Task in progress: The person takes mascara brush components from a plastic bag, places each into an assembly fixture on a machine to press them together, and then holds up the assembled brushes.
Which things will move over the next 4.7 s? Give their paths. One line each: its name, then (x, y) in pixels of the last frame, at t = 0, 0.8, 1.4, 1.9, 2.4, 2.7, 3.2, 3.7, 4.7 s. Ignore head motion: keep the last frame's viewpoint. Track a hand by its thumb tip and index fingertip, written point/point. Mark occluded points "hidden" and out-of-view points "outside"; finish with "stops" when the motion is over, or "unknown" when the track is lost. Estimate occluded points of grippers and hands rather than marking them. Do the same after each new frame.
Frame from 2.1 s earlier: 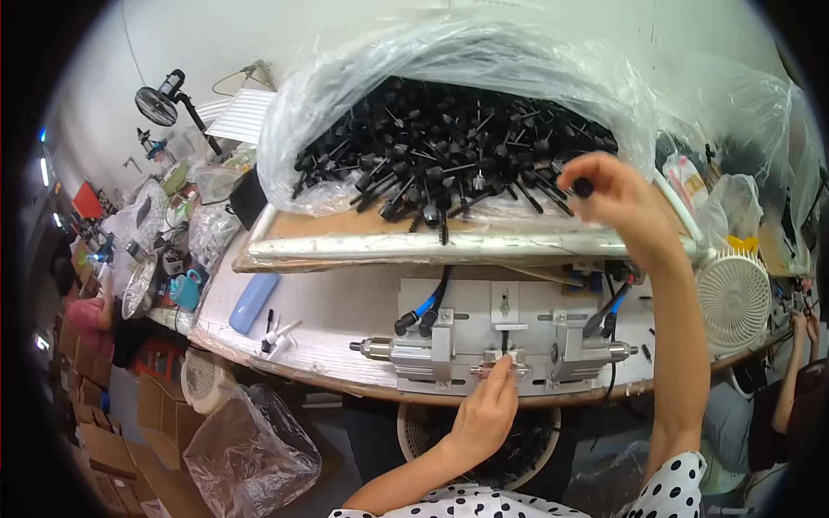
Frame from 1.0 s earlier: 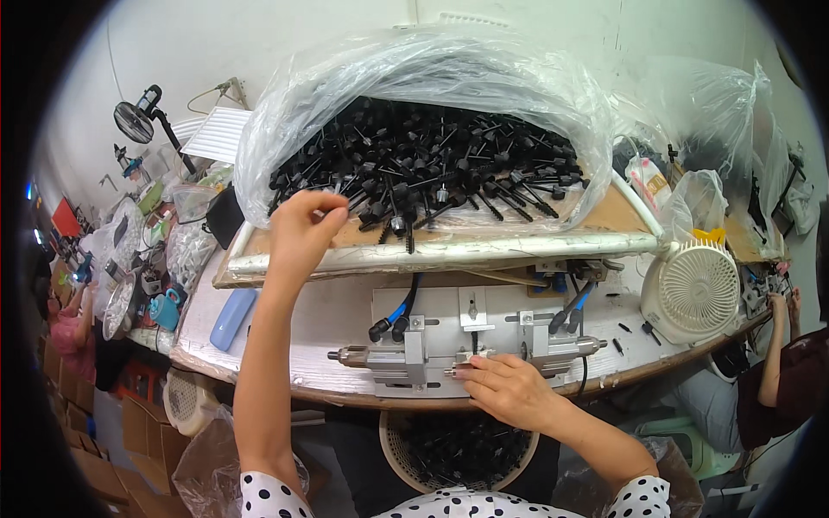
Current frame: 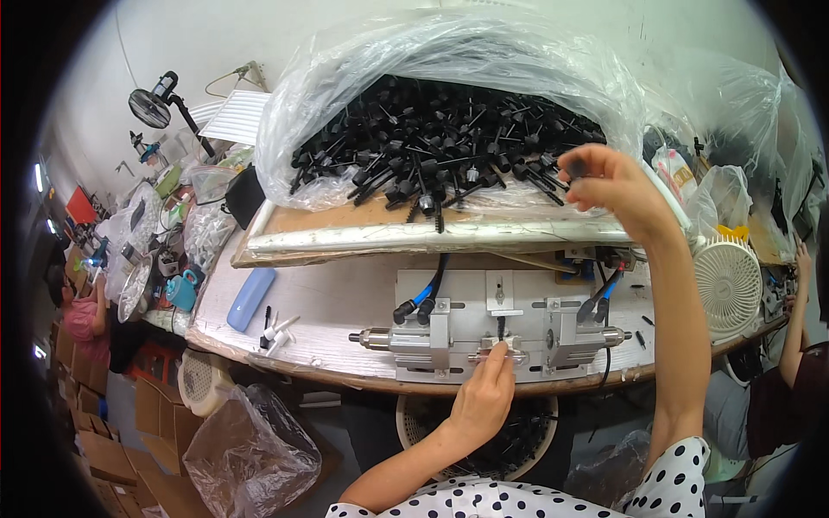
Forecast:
black mascara wand: (576, 170) (501, 330) (490, 407) hidden hidden hidden hidden hidden hidden
black mascara wand: hidden hidden (345, 224) (506, 347) (497, 331) (499, 330) hidden hidden hidden
black mascara wand: hidden hidden hidden (552, 160) (603, 274) (591, 329) (500, 332) (498, 331) hidden
black mascara wand: hidden hidden hidden hidden hidden hidden (418, 189) (376, 184) (499, 330)
left hand: (509, 379)/(507, 362) (411, 185)/(409, 174) (338, 247)/(340, 242) (497, 385)/(500, 366) (501, 379)/(502, 357) (503, 377)/(505, 358) (422, 178)/(417, 173) (391, 194)/(391, 189) (508, 378)/(506, 361)
right hand: (576, 195)/(561, 171) (499, 386)/(492, 368) (508, 365)/(515, 337) (559, 167)/(562, 162) (581, 312)/(590, 263) (568, 364)/(577, 317) (496, 387)/(499, 374) (494, 381)/(495, 371) (594, 195)/(584, 175)

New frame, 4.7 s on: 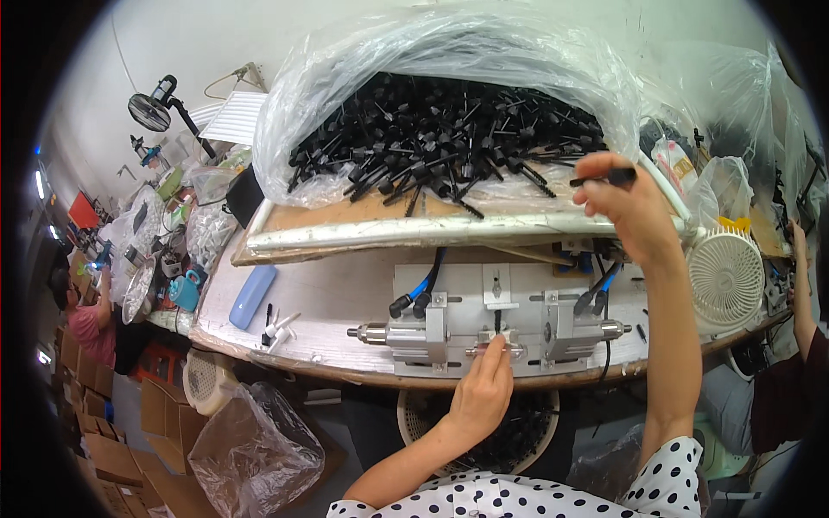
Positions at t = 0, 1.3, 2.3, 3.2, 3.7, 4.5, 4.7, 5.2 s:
black mascara wand: (606, 179) (497, 325) hidden hidden hidden hidden hidden hidden
black mascara wand: hidden hidden (537, 158) (495, 321) (497, 323) hidden hidden hidden
black mascara wand: hidden hidden hidden (415, 169) (450, 232) (498, 324) (498, 323) hidden
black mascara wand: hidden hidden hidden hidden hidden (540, 155) (598, 182) (498, 334)
left hand: (507, 372)/(504, 355) (374, 168)/(379, 159) (512, 376)/(507, 358) (420, 171)/(424, 155) (402, 178)/(395, 166) (509, 373)/(505, 357) (507, 372)/(505, 356) (425, 187)/(421, 184)
right hand: (588, 186)/(578, 166) (497, 379)/(490, 361) (552, 166)/(546, 156) (495, 379)/(492, 365) (499, 375)/(498, 363) (564, 159)/(555, 140) (585, 184)/(573, 165) (501, 386)/(491, 372)

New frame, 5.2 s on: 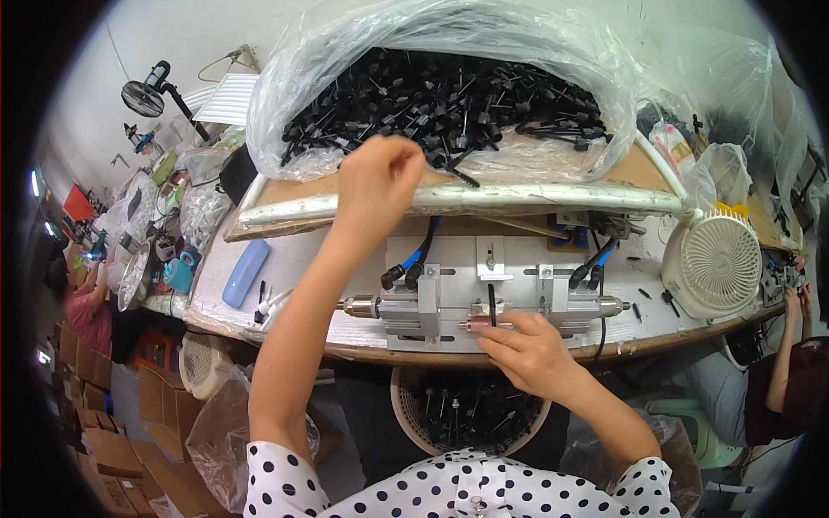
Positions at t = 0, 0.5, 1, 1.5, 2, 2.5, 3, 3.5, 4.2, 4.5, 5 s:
black mascara wand: hidden hidden (487, 326) (491, 300) hidden hidden hidden hidden hidden hidden hidden
black mascara wand: hidden hidden (457, 159) (537, 192) (506, 338) (489, 297) hidden hidden hidden hidden hidden
black mascara wand: hidden hidden hidden hidden hidden (436, 147) (489, 325) (491, 297) hidden hidden hidden
black mascara wand: hidden hidden hidden hidden hidden hidden (567, 138) (568, 145) (491, 302) (491, 298) hidden
left hand: (418, 157)/(414, 155) (433, 138)/(414, 143) (491, 379)/(492, 358) (497, 354)/(497, 333) (440, 288)/(442, 277) (430, 163)/(435, 143) (495, 372)/(491, 354) (502, 348)/(499, 332) (426, 129)/(416, 117) (426, 134)/(418, 115) (416, 250)/(401, 239)
right hand: (495, 361)/(484, 346) (492, 350)/(482, 338) (483, 165)/(474, 159) (549, 197)/(534, 172) (509, 384)/(508, 361) (490, 356)/(487, 337) (582, 150)/(578, 142) (576, 154)/(568, 145) (488, 354)/(494, 339) (485, 353)/(490, 338) (509, 289)/(514, 282)

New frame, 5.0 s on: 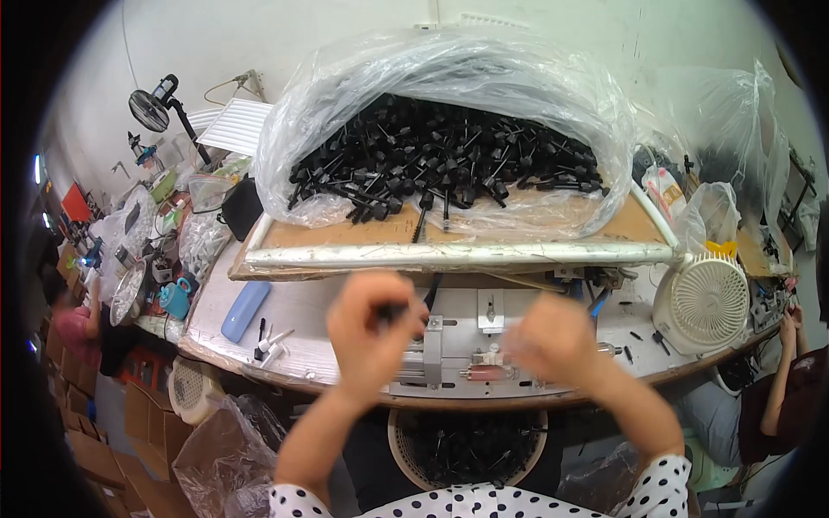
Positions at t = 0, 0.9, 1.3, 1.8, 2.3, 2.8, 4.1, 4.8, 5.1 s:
black mascara wand: (389, 312) (489, 349) (487, 348) hidden hidden hidden hidden hidden hidden
black mascara wand: hidden (551, 245) (561, 288) (511, 381) (490, 349) (500, 397) hidden hidden hidden
black mascara wand: (422, 216) (422, 216) (422, 216) (422, 216) (419, 212) (479, 341) hidden hidden hidden
black mascara wand: hidden (530, 203) (530, 203) (530, 203) (530, 203) (527, 208) (499, 366) (495, 383) hidden
black mascara wand: hidden hidden hidden hidden hidden hidden hidden (433, 286) (492, 355)
left hand: (425, 306)/(412, 297) (491, 401)/(498, 381) (492, 400)/(495, 381) (472, 445)/(470, 424) (412, 206)/(427, 203) (468, 373)/(466, 360) (414, 196)/(411, 183) (433, 336)/(429, 312) (492, 406)/(494, 391)
right hand: (510, 341)/(515, 335) (559, 274)/(553, 248) (572, 327)/(567, 296) (525, 412)/(516, 396) (493, 400)/(490, 386) (528, 226)/(533, 213) (501, 412)/(505, 397) (530, 212)/(529, 191) (518, 207)/(522, 191)

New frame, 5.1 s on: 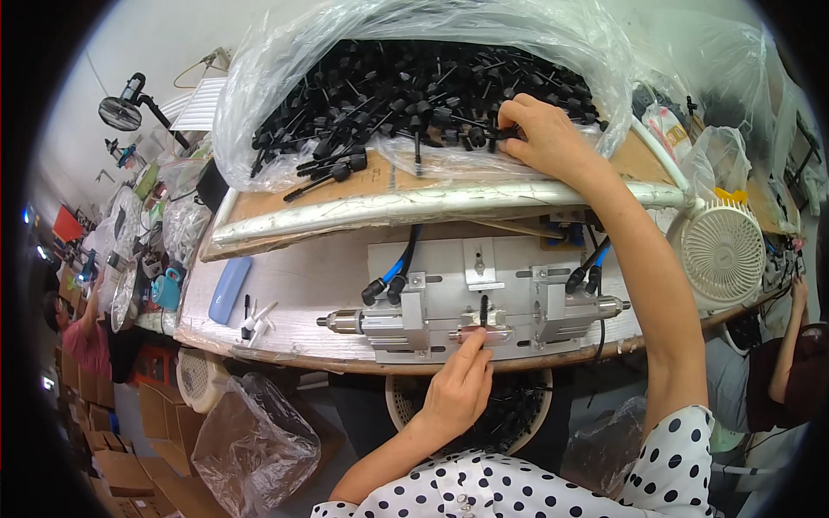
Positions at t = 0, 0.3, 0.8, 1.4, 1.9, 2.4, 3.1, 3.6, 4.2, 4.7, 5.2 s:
black mascara wand: (484, 313) (480, 309) (483, 331) hidden hidden hidden hidden hidden hidden hidden hidden
black mascara wand: (505, 133) (534, 134) (554, 216) (498, 347) (484, 302) (488, 355) hidden hidden hidden hidden hidden
black mascara wand: hidden hidden hidden hidden (322, 133) (475, 325) (482, 307) (482, 340) hidden hidden hidden
black mascara wand: hidden hidden hidden hidden hidden (467, 123) (583, 185) (504, 333) (492, 319) (482, 306) (486, 337)
black mascara wand: (319, 183) (319, 183) (319, 183) (319, 183) (319, 183) (319, 183) (319, 183) (357, 217) (408, 262) (412, 305) (425, 337)
left hand: (489, 370)/(489, 355) (491, 365)/(488, 348) (413, 224)/(418, 216) (356, 163)/(342, 155) (344, 141)/(348, 117) (463, 377)/(475, 357) (490, 374)/(496, 348) (329, 177)/(305, 184) (412, 313)/(404, 297) (417, 353)/(409, 339) (433, 379)/(427, 368)
right hand: (503, 145)/(507, 127) (530, 145)/(528, 132) (577, 231)/(553, 203) (504, 379)/(499, 352) (482, 360)/(474, 345) (478, 132)/(480, 121) (584, 217)/(572, 186) (493, 398)/(496, 364) (487, 393)/(488, 363) (477, 368)/(475, 341) (503, 166)/(524, 157)

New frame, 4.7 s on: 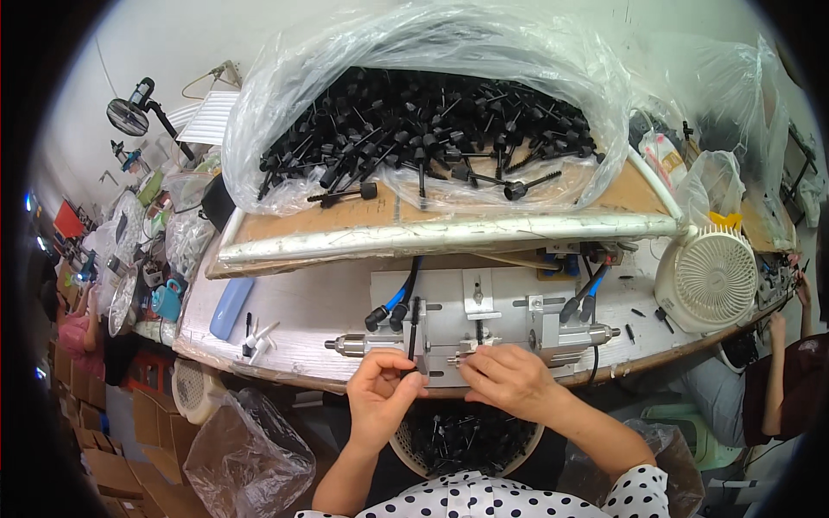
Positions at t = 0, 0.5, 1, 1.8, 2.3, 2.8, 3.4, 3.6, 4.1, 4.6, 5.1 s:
black mascara wand: (479, 333) (483, 362) hidden hidden hidden hidden hidden hidden hidden hidden hidden
black mascara wand: (413, 332) (419, 365) (467, 366) (482, 333) hidden hidden hidden hidden hidden hidden hidden
black mascara wand: (531, 184) (522, 189) (530, 181) (539, 182) (501, 365) (480, 334) hidden hidden hidden hidden hidden
black mascara wand: (346, 194) (346, 194) (346, 194) (346, 194) (346, 194) (342, 186) (476, 334) (481, 333) (476, 361) hidden hidden
black mascara wand: hidden (485, 178) (485, 178) (485, 178) (485, 178) (485, 178) (467, 176) (475, 180) (532, 340) (479, 395) (481, 333)
left hand: (416, 376)/(409, 363) (431, 402)/(425, 391) (471, 390)/(465, 381) (490, 379)/(485, 370) (390, 263)/(370, 257) (363, 194)/(351, 189) (480, 392)/(485, 372) (487, 389)/(490, 367) (353, 201)/(355, 190) (339, 183)/(337, 179) (328, 179)/(327, 178)
right hand: (474, 392)/(472, 366) (502, 200)/(523, 189) (520, 187)/(526, 176) (544, 183)/(537, 174) (515, 402)/(507, 378) (482, 390)/(480, 374) (451, 185)/(479, 179) (459, 194)/(488, 188) (534, 389)/(534, 359) (488, 447)/(480, 433) (484, 384)/(480, 372)

